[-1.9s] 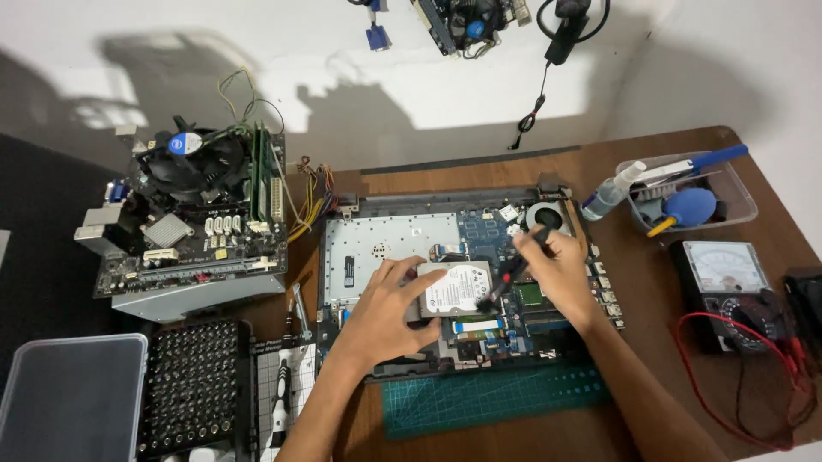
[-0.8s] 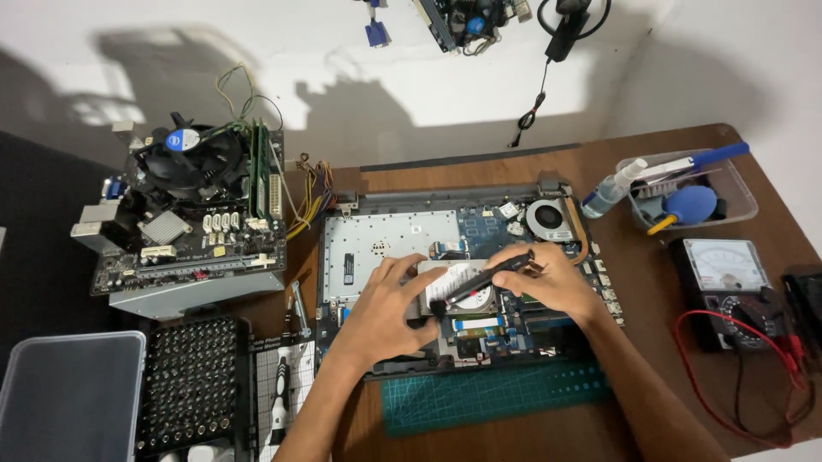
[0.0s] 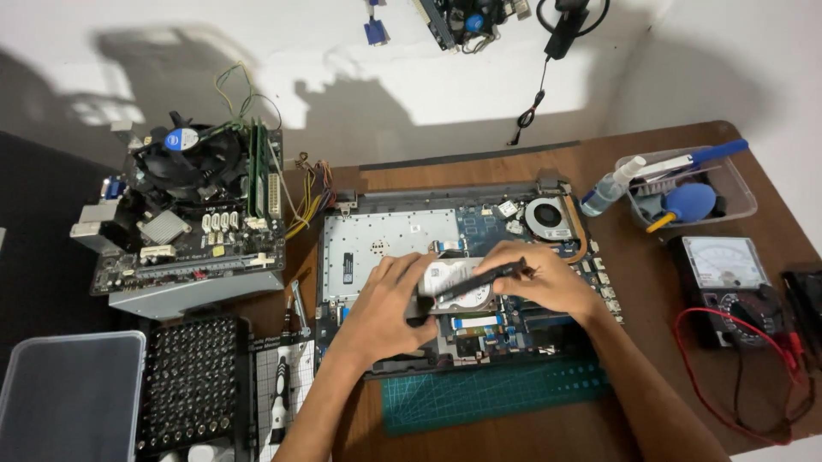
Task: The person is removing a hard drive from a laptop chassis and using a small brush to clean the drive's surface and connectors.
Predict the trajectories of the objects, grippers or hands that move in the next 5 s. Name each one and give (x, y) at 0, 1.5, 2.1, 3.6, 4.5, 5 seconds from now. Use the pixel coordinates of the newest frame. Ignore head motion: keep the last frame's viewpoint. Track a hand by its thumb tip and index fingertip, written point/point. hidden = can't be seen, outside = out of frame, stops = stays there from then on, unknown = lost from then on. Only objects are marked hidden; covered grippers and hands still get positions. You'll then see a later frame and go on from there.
small black cleaning brush: (471, 285) (535, 245) (500, 270) (533, 245) (530, 235) (525, 243)
right hand: (491, 283)/(475, 269) (552, 220)/(548, 223) (509, 253)/(501, 254) (551, 212)/(541, 227) (549, 207)/(541, 219) (543, 215)/(532, 228)

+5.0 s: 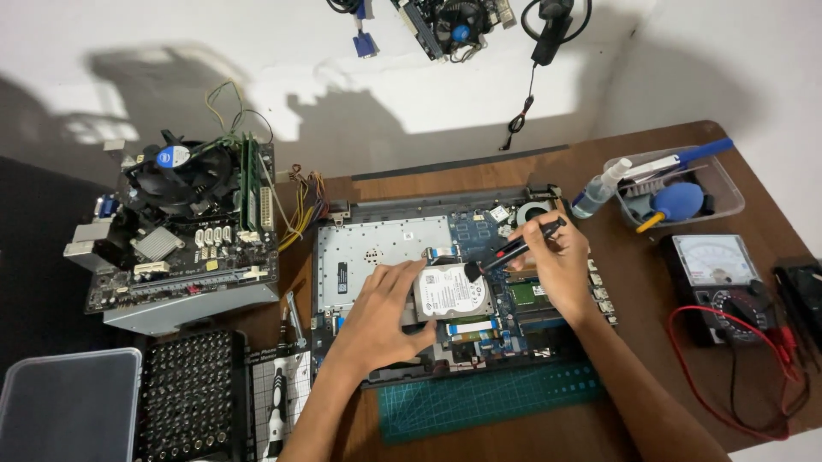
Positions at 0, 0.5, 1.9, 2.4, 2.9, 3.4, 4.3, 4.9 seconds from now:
small black cleaning brush: (515, 248) (526, 248) (488, 256) (493, 258) (470, 261) (464, 274) (483, 285) (466, 287)
left hand: (433, 325)/(427, 263) (435, 324)/(425, 264) (433, 327)/(426, 265) (434, 326)/(425, 265) (428, 332)/(414, 259) (427, 331)/(413, 257) (425, 332)/(418, 256) (418, 338)/(419, 259)
right hand: (531, 219)/(522, 233) (543, 213)/(530, 239) (500, 248)/(493, 246) (502, 258)/(503, 246) (498, 266)/(481, 254) (489, 274)/(473, 264) (497, 259)/(474, 271) (493, 276)/(470, 272)

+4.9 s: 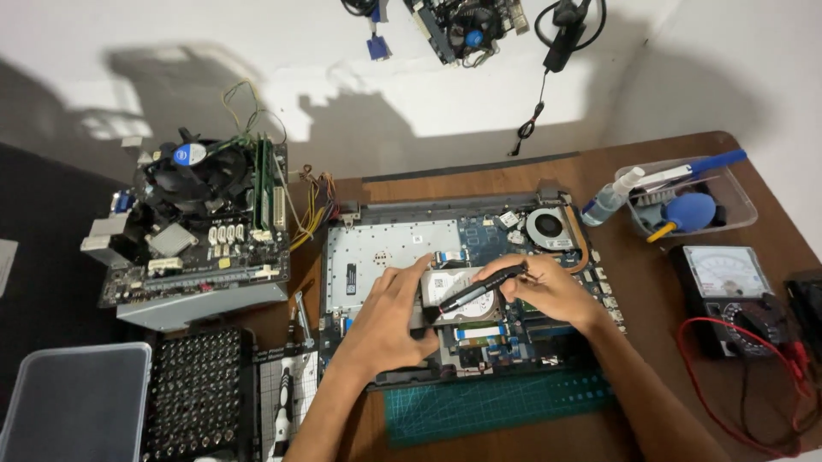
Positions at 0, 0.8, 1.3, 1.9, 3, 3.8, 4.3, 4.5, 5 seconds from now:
small black cleaning brush: (475, 291) (484, 289) (500, 280) (524, 266) (522, 261) (521, 250) (496, 261) (497, 261) (475, 271)
right hand: (502, 280)/(479, 276) (514, 269)/(484, 274) (526, 250)/(500, 265) (535, 227)/(525, 247) (542, 227)/(526, 244) (544, 228)/(529, 239) (515, 254)/(503, 253) (519, 255)/(506, 253) (497, 277)/(483, 258)

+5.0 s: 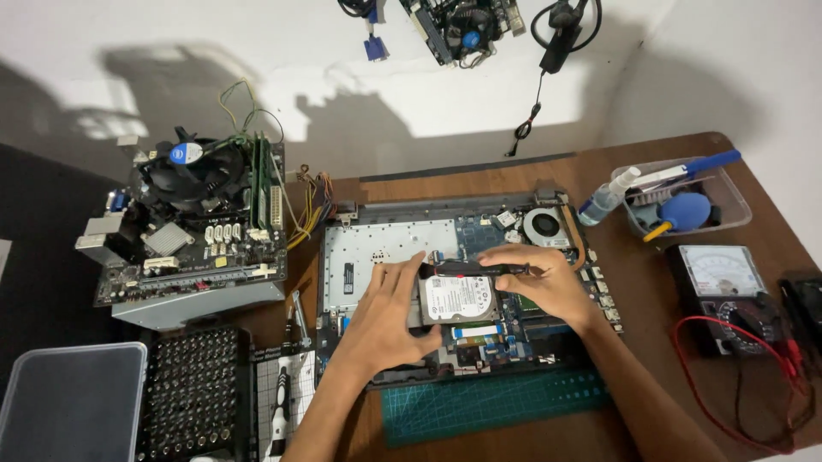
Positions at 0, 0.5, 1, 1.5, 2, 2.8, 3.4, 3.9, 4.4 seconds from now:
small black cleaning brush: (473, 269) (471, 278) (472, 290) (470, 275) (479, 291) (519, 256) (526, 252) (528, 254) (531, 248)
left hand: (434, 333)/(424, 258) (434, 333)/(423, 258) (434, 335)/(425, 260) (432, 335)/(427, 260) (432, 340)/(430, 261) (442, 335)/(446, 276) (447, 345)/(449, 285) (448, 346)/(452, 288) (447, 344)/(453, 291)
right hand: (494, 275)/(480, 256) (495, 280)/(483, 266) (500, 279)/(484, 272) (506, 268)/(484, 261) (508, 256)/(489, 273) (560, 219)/(538, 227) (526, 227)/(533, 226) (530, 226)/(533, 230) (538, 222)/(537, 234)

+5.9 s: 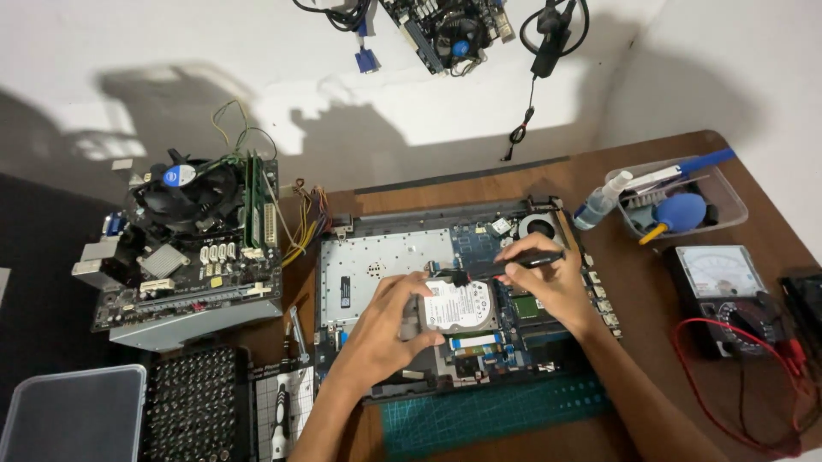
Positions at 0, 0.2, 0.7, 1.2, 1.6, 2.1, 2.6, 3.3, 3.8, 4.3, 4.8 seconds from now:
small black cleaning brush: (507, 267) (492, 275) (482, 292) (471, 288) (470, 292) (473, 286) (471, 285) (496, 265) (512, 268) (520, 270) (523, 278)
left hand: (445, 337)/(432, 298) (439, 338)/(426, 293) (439, 348)/(429, 287) (441, 348)/(427, 280) (442, 344)/(425, 279) (444, 354)/(424, 274) (446, 351)/(427, 275) (446, 345)/(439, 293) (447, 345)/(442, 299) stops
right hand: (505, 268)/(503, 260) (497, 289)/(490, 272) (485, 296)/(479, 284) (481, 295)/(471, 282) (479, 297)/(468, 286) (482, 292)/(471, 279) (480, 292)/(466, 279) (506, 250)/(502, 255) (516, 247)/(517, 256) (526, 236)/(522, 255) (519, 241)/(519, 261)

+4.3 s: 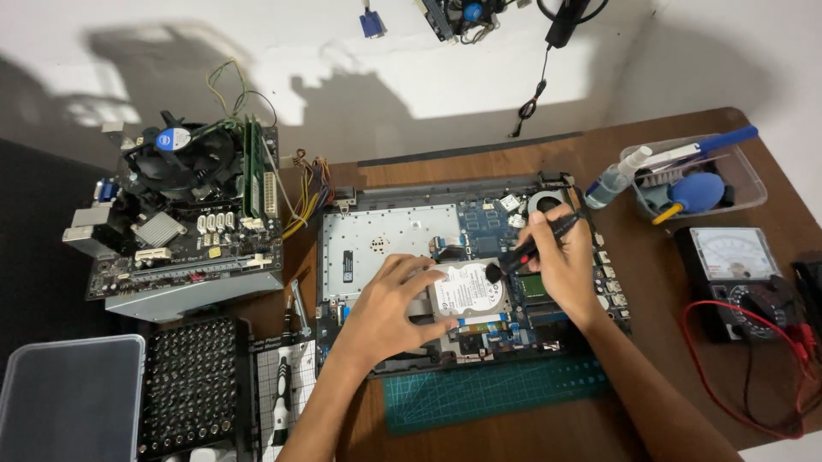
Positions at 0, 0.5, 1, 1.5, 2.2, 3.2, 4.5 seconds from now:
small black cleaning brush: (530, 248) (532, 256) (512, 269) (504, 277) (488, 284) (494, 262) (498, 265)
left hand: (449, 323)/(445, 278) (452, 323)/(444, 278) (452, 323)/(443, 276) (450, 322)/(442, 276) (446, 335)/(446, 268) (445, 334)/(436, 257) (448, 331)/(444, 269)
right hand: (538, 213)/(533, 233) (529, 218)/(528, 238) (502, 256)/(506, 265) (496, 272)/(498, 270) (490, 289)/(485, 276) (495, 267)/(489, 257) (495, 256)/(495, 261)

